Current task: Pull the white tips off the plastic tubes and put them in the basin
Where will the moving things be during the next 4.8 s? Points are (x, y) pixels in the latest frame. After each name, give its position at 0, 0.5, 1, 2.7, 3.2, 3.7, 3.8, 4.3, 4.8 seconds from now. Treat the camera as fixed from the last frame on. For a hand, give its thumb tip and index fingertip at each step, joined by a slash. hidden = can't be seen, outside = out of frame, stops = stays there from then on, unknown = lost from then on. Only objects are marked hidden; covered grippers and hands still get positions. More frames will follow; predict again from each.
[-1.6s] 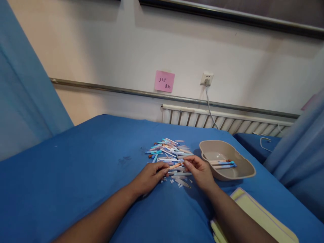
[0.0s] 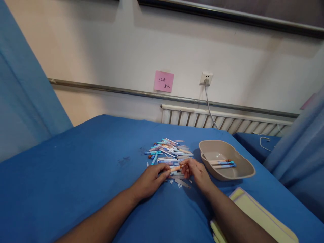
orange pen with brown end: (175, 169) (175, 168) (175, 169) (231, 152) (226, 156) (223, 161) stops
left hand: (171, 172)/(171, 177) (171, 172)/(170, 178) (172, 174)/(172, 179) (227, 156)/(223, 156) (219, 159)/(219, 158) (215, 149)/(214, 148) (196, 147)/(195, 148) (150, 160)/(149, 161) (161, 176)/(162, 173)

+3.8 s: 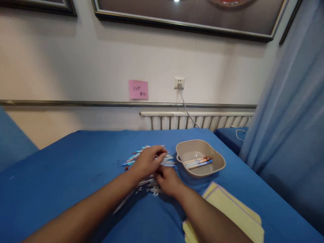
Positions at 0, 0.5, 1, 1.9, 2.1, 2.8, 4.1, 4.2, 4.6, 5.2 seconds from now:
white pen refill: hidden (144, 187) (144, 187) (141, 189) (142, 180) (157, 166) (163, 170) (163, 170) (161, 172) (161, 171)
left hand: (166, 155)/(168, 155) (121, 176)/(123, 178) (135, 191)/(137, 187) (133, 192)/(137, 192) (131, 187)/(136, 181) (136, 198)/(141, 191) (126, 196)/(127, 196) (123, 189)/(126, 190) (124, 191)/(127, 192) (128, 187)/(132, 186)
right hand: (155, 174)/(152, 174) (156, 178)/(156, 182) (156, 179)/(156, 180) (144, 194)/(144, 190) (151, 181)/(151, 187) (158, 171)/(156, 173) (156, 173)/(158, 174) (156, 173)/(158, 174) (159, 170)/(158, 174) (160, 169)/(158, 174)

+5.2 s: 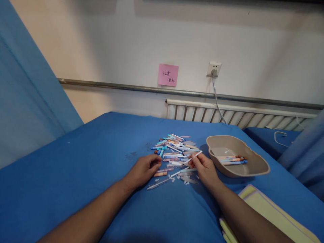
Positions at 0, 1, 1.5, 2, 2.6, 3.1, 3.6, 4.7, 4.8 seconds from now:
white pen refill: (193, 157) (195, 155) (195, 154) (194, 156) (191, 158) (175, 167) (177, 168) (163, 149) (163, 149)
translucent pen front barrel: hidden (175, 164) (170, 156) (169, 158) (171, 163) (169, 169) (170, 169) (161, 156) (161, 156)
left hand: (162, 165)/(163, 165) (175, 167)/(178, 165) (168, 154)/(166, 158) (173, 159)/(172, 160) (175, 167)/(176, 166) (176, 171)/(180, 171) (176, 170)/(178, 175) (164, 151)/(167, 152) (163, 151)/(167, 153)
right hand: (193, 155)/(188, 159) (195, 152)/(190, 156) (196, 152)/(195, 155) (195, 155)/(194, 156) (192, 157)/(192, 159) (185, 165)/(178, 163) (185, 168)/(178, 159) (168, 207)/(159, 193) (169, 205)/(161, 194)

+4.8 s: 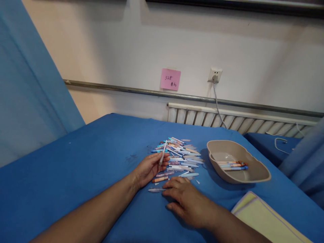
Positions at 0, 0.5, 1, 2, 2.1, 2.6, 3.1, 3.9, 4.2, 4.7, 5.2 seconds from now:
white pen refill: (164, 152) (165, 152) (171, 155) (177, 163) (177, 164) (176, 167) (176, 169) (175, 170) stops
translucent pen front barrel: (161, 159) (162, 159) (167, 159) (170, 167) (169, 167) (168, 167) (169, 169) stops
translucent pen rear barrel: (157, 190) (164, 197) (192, 160) (196, 159) (195, 160) (188, 165) (187, 168) (187, 170) (187, 170) (186, 169) (183, 171)
left hand: (164, 154)/(168, 156) (165, 155)/(169, 157) (170, 161)/(170, 163) (176, 170)/(176, 168) (176, 170)/(175, 168) (175, 171)/(175, 169) (174, 172)/(177, 172) (174, 173)/(176, 173) (174, 173)/(177, 173) (174, 173)/(176, 174) (174, 174)/(177, 176)
right hand: (168, 209)/(160, 198) (175, 201)/(169, 197) (187, 163)/(188, 158) (195, 159)/(195, 159) (193, 160)/(193, 159) (185, 167)/(185, 164) (183, 169)/(183, 167) (183, 171)/(184, 170) (183, 170)/(184, 175) (183, 172)/(184, 170) (183, 169)/(184, 172)

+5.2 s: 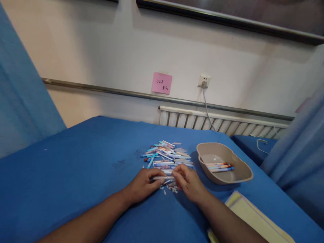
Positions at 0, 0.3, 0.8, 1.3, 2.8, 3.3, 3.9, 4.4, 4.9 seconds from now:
white pen refill: (165, 178) (166, 174) (166, 175) (166, 175) (169, 173) (169, 174) (214, 151) (218, 155) (218, 162)
translucent pen front barrel: (158, 178) (157, 174) (157, 175) (158, 175) (161, 175) (161, 177) (204, 153) (209, 159) (212, 163)
translucent pen rear barrel: (172, 178) (175, 174) (176, 174) (176, 174) (178, 171) (179, 171) (221, 149) (224, 155) (224, 162)
left hand: (164, 181)/(167, 182) (164, 176)/(165, 180) (164, 176)/(165, 180) (164, 177)/(166, 180) (164, 179)/(167, 178) (165, 179)/(166, 179) (200, 156)/(197, 157) (217, 154)/(214, 151) (210, 153)/(211, 153)
right hand: (173, 174)/(174, 177) (172, 176)/(172, 176) (172, 176)/(174, 178) (171, 178)/(173, 174) (176, 165)/(179, 175) (176, 164)/(179, 175) (170, 174)/(166, 175) unknown

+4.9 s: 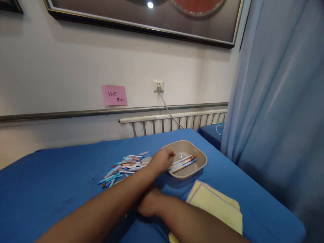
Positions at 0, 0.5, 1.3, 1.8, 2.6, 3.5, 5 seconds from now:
white pen refill: (123, 210) (123, 210) (123, 210) (123, 210) (123, 210) (125, 208) (135, 186)
translucent pink pen barrel: hidden (106, 217) (110, 221) hidden hidden hidden (114, 213)
left hand: (171, 159)/(174, 158) (107, 198)/(111, 195) (109, 225)/(113, 224) unknown

